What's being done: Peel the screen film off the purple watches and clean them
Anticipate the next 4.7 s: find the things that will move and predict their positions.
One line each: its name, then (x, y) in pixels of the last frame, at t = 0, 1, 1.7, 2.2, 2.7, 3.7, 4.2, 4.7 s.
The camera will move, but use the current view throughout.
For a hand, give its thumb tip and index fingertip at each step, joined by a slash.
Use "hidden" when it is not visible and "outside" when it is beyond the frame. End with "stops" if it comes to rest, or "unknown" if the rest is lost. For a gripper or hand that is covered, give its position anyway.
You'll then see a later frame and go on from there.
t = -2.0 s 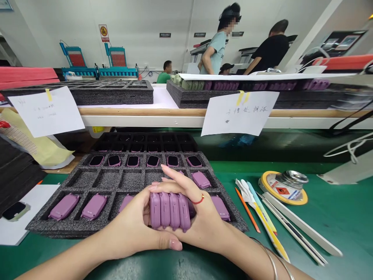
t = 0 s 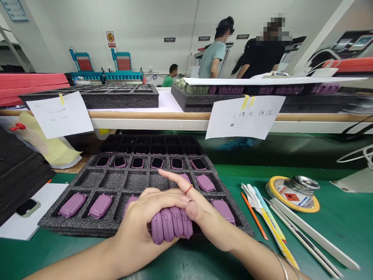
purple watch: (186, 224) (188, 214) (191, 215) (184, 211) (183, 210) (188, 217) (187, 210) (189, 228)
purple watch: (177, 222) (179, 212) (180, 212) (174, 208) (174, 207) (179, 214) (179, 214) (180, 219)
purple watch: (167, 225) (170, 209) (170, 211) (165, 207) (166, 205) (170, 211) (171, 214) (172, 215)
purple watch: (157, 228) (160, 209) (159, 210) (157, 206) (158, 203) (160, 209) (162, 211) (164, 211)
small white wipe: hidden hidden hidden hidden (270, 199) (311, 181) (187, 220) (181, 215)
left hand: (187, 228)/(189, 208) (192, 236)/(179, 194) (193, 238)/(177, 193) (187, 222)/(168, 182) (189, 219)/(169, 186) (191, 231)/(175, 201) (194, 243)/(178, 206) (193, 244)/(179, 207)
right hand: (185, 211)/(159, 172) (160, 226)/(172, 167) (160, 235)/(169, 167) (158, 227)/(168, 165) (238, 187)/(230, 175) (298, 171)/(304, 174) (188, 221)/(185, 222) (194, 215)/(187, 226)

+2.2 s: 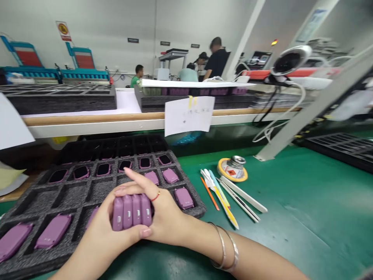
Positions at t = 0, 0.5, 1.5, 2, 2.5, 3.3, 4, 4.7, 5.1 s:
purple watch: (146, 210) (148, 210) (153, 214) (150, 208) (154, 225) (151, 213) (144, 206) (149, 210) (147, 215)
purple watch: (137, 210) (140, 209) (144, 214) (144, 214) (146, 219) (143, 214) (135, 209) (141, 211) (138, 216)
purple watch: (128, 212) (132, 209) (135, 214) (136, 217) (138, 217) (135, 215) (127, 212) (132, 212) (128, 213)
purple watch: (118, 213) (123, 209) (126, 214) (127, 217) (130, 216) (125, 216) (117, 214) (122, 213) (118, 215)
small white wipe: hidden (213, 181) (240, 160) (147, 219) (144, 215) (168, 187) (210, 209) stops
left hand: (150, 220)/(133, 185) (152, 217)/(136, 188) (155, 228)/(141, 202) (157, 238)/(143, 207) (157, 239)/(145, 207) (153, 232)/(142, 202) (149, 221)/(136, 189) (129, 211)/(140, 192) (136, 210)/(141, 190)
right hand: (120, 235)/(124, 170) (194, 176)/(188, 166) (233, 154)/(237, 155) (147, 219)/(147, 221) (155, 211)/(150, 224) (171, 185)/(167, 184) (141, 233)/(130, 184) (126, 230)/(122, 173) (123, 230)/(119, 178)

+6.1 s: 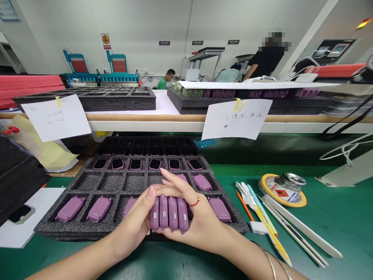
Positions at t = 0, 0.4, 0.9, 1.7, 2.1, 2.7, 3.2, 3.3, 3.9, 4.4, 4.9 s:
purple watch: (182, 214) (179, 215) (183, 221) (187, 210) (186, 215) (189, 212) (188, 215) (186, 216) (171, 212) (168, 214) (164, 220)
purple watch: (173, 212) (170, 214) (173, 221) (178, 208) (177, 212) (179, 211) (178, 213) (176, 214) (158, 210) (154, 214) (150, 214)
purple watch: (164, 212) (161, 214) (163, 224) (169, 207) (167, 211) (169, 210) (168, 211) (166, 212) (150, 209) (147, 212) (143, 213)
purple watch: (155, 213) (153, 213) (153, 227) (161, 210) (158, 210) (159, 210) (158, 211) (156, 211) (142, 206) (140, 208) (137, 209)
left hand: (156, 185)/(173, 192) (188, 227)/(174, 191) (181, 231)/(180, 204) (179, 230)/(169, 176) (192, 233)/(178, 197) (185, 234)/(176, 192) (188, 241)/(176, 196) (190, 243)/(176, 195) (167, 205)/(178, 199) (159, 206)/(177, 198) (151, 206)/(177, 206)
right hand: (159, 225)/(161, 171) (159, 224)/(158, 181) (190, 185)/(163, 169) (156, 232)/(170, 163) (165, 238)/(171, 170) (159, 232)/(170, 168) (160, 228)/(171, 170) (159, 228)/(170, 171) (165, 231)/(170, 207) (193, 202)/(200, 206) (162, 226)/(161, 196)

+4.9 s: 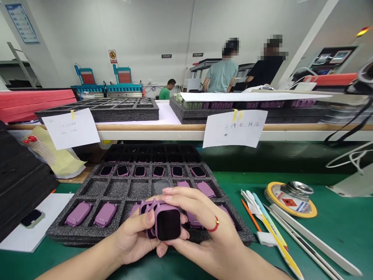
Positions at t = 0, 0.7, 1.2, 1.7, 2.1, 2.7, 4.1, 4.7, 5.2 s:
purple watch: (168, 223) (168, 216) (171, 216) (188, 191) (168, 186) (162, 187) stops
purple watch: (156, 218) (156, 218) (156, 217) (164, 207) (150, 201) (163, 207) (166, 217) (164, 214) (167, 218)
purple watch: (149, 216) (150, 215) (149, 212) (154, 209) (145, 211) (153, 213) (155, 220) (153, 219) (152, 216)
purple watch: (143, 212) (144, 211) (144, 208) (145, 206) (141, 214) (146, 216) (148, 222) (147, 221) (146, 220)
left hand: (156, 210)/(180, 211) (159, 203)/(172, 197) (162, 198)/(170, 198) (164, 196)/(168, 189) (152, 186)/(161, 189) (158, 185)/(171, 199) (158, 193)/(174, 204) (158, 190)/(173, 201) (158, 193)/(166, 199)
right hand: (167, 230)/(165, 200) (182, 241)/(166, 239) (164, 235)/(170, 198) (182, 199)/(182, 180) (170, 193)/(164, 175) (172, 210)/(171, 193) (164, 232)/(166, 190) (175, 237)/(162, 230) (165, 232)/(170, 199)

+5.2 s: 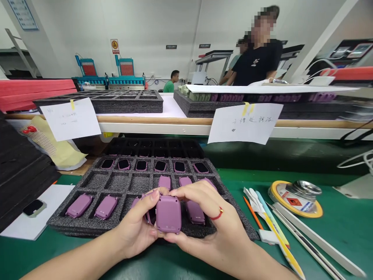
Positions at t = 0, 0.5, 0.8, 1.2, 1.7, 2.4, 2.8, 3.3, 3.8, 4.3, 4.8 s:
purple watch: (169, 214) (185, 183) (177, 194) (177, 193) stops
purple watch: (153, 212) (154, 201) (149, 208) (169, 211) (169, 213) (170, 215) (169, 213) (173, 220) (174, 218) (194, 179) (176, 190)
purple watch: (147, 215) (144, 202) (144, 219) (154, 216) (154, 220) (154, 220) (153, 220) (155, 217) (155, 220) (151, 204) (153, 214)
left hand: (160, 188)/(168, 194) (162, 191)/(163, 190) (151, 176)/(164, 203) (167, 183)/(180, 215) (163, 185)/(182, 201) (164, 186)/(185, 203) (162, 185)/(181, 200) (168, 192)/(175, 206) (167, 188)/(188, 222) (157, 177)/(162, 190) (150, 175)/(163, 207)
right hand: (167, 227)/(173, 195) (182, 194)/(181, 177) (181, 197)/(175, 183) (165, 232)/(171, 223) (197, 196)/(198, 203) (171, 229)/(173, 189) (184, 234)/(175, 232) (161, 242)/(166, 204) (161, 244)/(167, 199) (182, 186)/(189, 171) (179, 224)/(177, 194)

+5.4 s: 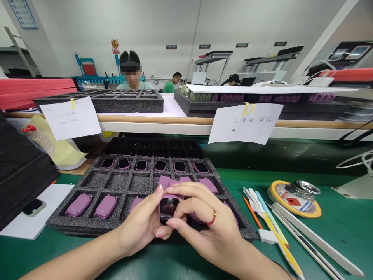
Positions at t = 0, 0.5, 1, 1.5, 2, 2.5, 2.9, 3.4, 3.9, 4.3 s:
purple watch: (177, 189) (177, 189) (177, 189) (177, 189) (177, 189) (177, 189) (177, 189) (149, 181) (137, 188) (137, 188)
purple watch: (174, 184) (174, 184) (174, 184) (174, 184) (174, 184) (174, 184) (174, 184) (148, 177) (114, 180) (111, 187)
purple watch: (169, 208) (168, 210) (169, 213) (166, 208) (168, 217) (185, 183) (177, 187) (152, 171) (116, 174) (100, 173)
left hand: (168, 185)/(181, 207) (164, 183)/(184, 205) (163, 185)/(183, 206) (162, 184)/(179, 202) (164, 181)/(173, 209) (174, 190)/(168, 209) (200, 239)/(180, 244) (197, 271)/(182, 272) (183, 265)/(171, 262) (181, 264)/(175, 261)
right hand: (172, 214)/(178, 218) (170, 225)/(175, 190) (197, 201)/(194, 198) (176, 228)/(165, 224) (164, 241)/(168, 198) (181, 194)/(180, 177) (176, 199)/(167, 175) (148, 191)/(146, 173) (110, 192)/(115, 172) (89, 194)/(100, 175)

